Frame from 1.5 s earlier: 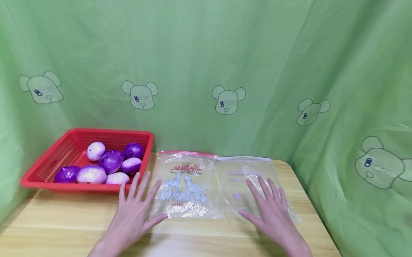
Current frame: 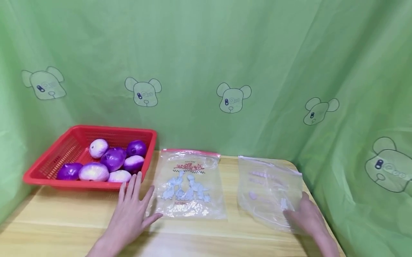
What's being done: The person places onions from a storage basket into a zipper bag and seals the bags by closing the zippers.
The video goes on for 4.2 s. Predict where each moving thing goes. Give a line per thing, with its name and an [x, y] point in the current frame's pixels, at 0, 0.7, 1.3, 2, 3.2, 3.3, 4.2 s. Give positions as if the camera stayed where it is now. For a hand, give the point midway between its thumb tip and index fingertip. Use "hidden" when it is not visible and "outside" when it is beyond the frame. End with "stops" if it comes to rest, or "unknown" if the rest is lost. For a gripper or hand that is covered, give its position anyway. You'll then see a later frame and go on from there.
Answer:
clear zipper bag with lilac zipper: [270, 191] [281, 167] [274, 159] [240, 153] [210, 188] [214, 191] [210, 188]
left hand: [169, 198] [176, 193] [195, 188] [204, 177] [199, 180] [201, 183] [199, 185]
right hand: [303, 198] [314, 181] [306, 179] [281, 172] [216, 191] [209, 188] [226, 179]

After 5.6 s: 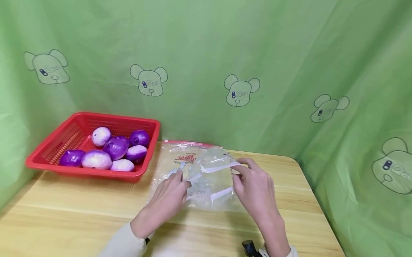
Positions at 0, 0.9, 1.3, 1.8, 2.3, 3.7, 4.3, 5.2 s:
clear zipper bag with lilac zipper: [214, 182] [219, 184] [222, 187] [223, 190] [222, 187] [222, 185] stops
large pale purple onion: [97, 160] [97, 160] [97, 160] [97, 160] [97, 160] [98, 160] [100, 156] [135, 149]
left hand: [197, 187] [207, 179] [204, 182] [201, 181] [183, 161] [118, 153] [120, 149] [153, 148]
right hand: [244, 169] [240, 169] [240, 171] [239, 177] [238, 174] [239, 173] [242, 172] [243, 170]

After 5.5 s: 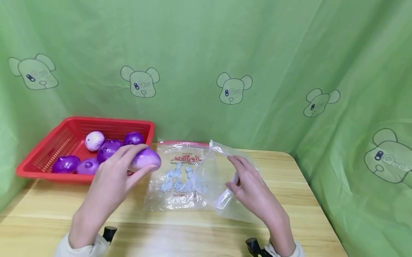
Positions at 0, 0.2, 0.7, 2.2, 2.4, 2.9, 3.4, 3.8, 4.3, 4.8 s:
large pale purple onion: [145, 160] [160, 167] [189, 174] hidden hidden hidden hidden hidden [255, 202] [255, 202]
left hand: [161, 154] [177, 163] [205, 171] [212, 177] [212, 178] [206, 172] [193, 163] [175, 158] [157, 153] [138, 148]

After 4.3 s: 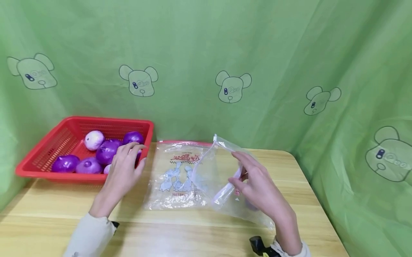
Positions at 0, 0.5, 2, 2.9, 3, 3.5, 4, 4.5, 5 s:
dark purple onion: [107, 152] [107, 152] [106, 150] [117, 144] [120, 144] [140, 148] [164, 158] [185, 170] [193, 178]
left hand: [155, 152] [136, 147] [121, 148] [130, 141] [133, 140] [153, 146] [177, 156] [202, 170] [210, 180]
right hand: [241, 165] [241, 165] [241, 165] [241, 165] [241, 165] [241, 166] [238, 167] [234, 169] [231, 170]

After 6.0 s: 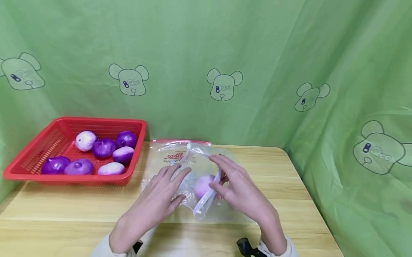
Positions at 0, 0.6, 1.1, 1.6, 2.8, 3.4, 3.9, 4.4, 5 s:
clear zipper bag with lilac zipper: [209, 183] [212, 181] [215, 181] [218, 181] [210, 182] [214, 183] stops
left hand: [198, 182] [197, 182] [194, 179] [187, 173] [123, 154] [120, 163] stops
right hand: [219, 170] [224, 168] [229, 169] [230, 168] [226, 166] [229, 166] stops

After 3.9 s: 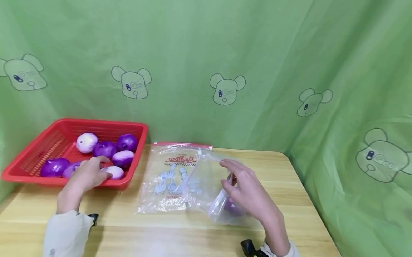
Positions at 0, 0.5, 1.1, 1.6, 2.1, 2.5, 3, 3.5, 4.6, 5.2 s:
small whitish purple onion: [112, 173] [115, 172] [110, 170] [104, 164] [107, 156] [119, 151] [135, 149] [156, 155] [195, 186] [219, 181]
left hand: [123, 167] [126, 166] [123, 165] [119, 156] [123, 153] [134, 150] [149, 150] [171, 157] [209, 187] [207, 191]

